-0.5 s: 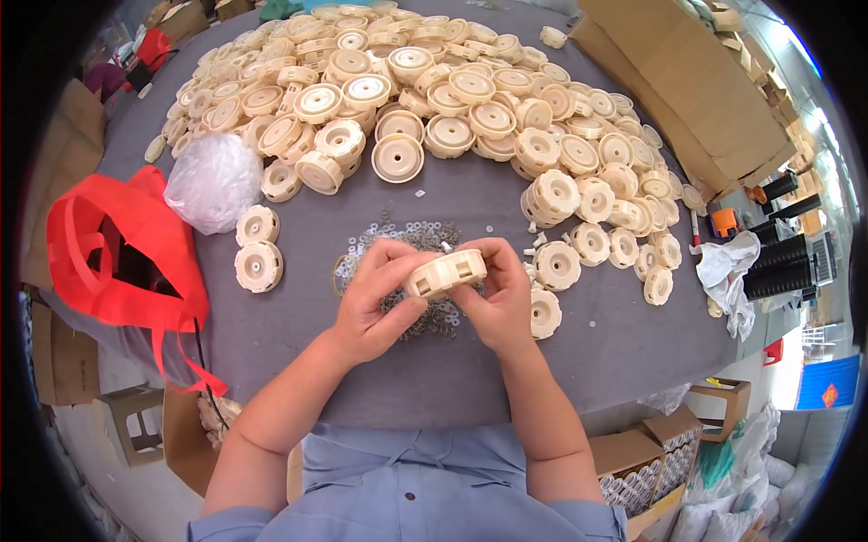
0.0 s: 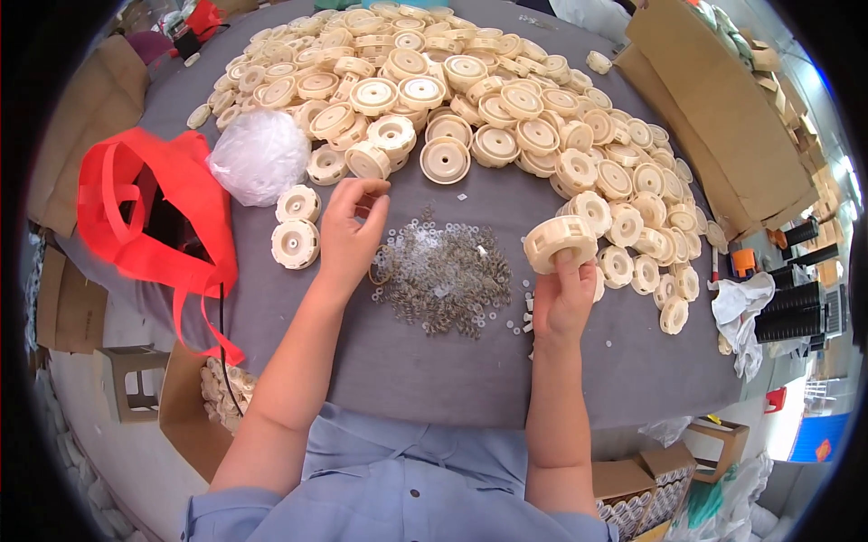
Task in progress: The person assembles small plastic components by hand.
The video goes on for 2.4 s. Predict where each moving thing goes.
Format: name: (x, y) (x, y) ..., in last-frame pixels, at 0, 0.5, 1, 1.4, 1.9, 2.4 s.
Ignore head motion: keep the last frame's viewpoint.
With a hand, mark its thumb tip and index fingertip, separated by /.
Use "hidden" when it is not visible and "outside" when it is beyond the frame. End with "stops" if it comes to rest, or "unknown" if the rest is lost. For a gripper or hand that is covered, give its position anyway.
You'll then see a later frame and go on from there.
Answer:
cream plastic wheel: (560, 243) (527, 259) (461, 318) stops
small metal spring: hidden (396, 232) (456, 288) (459, 297) (460, 300) hidden
left hand: (382, 198)/(384, 185) (388, 233)/(390, 226) (442, 283)/(448, 275) (447, 297)/(454, 290) (445, 304)/(459, 294) (445, 349)/(465, 301)
right hand: (561, 252)/(568, 230) (529, 268)/(540, 244) (464, 314)/(469, 301) (460, 321)/(465, 302) (464, 319)/(471, 302) (472, 319)/(480, 302)

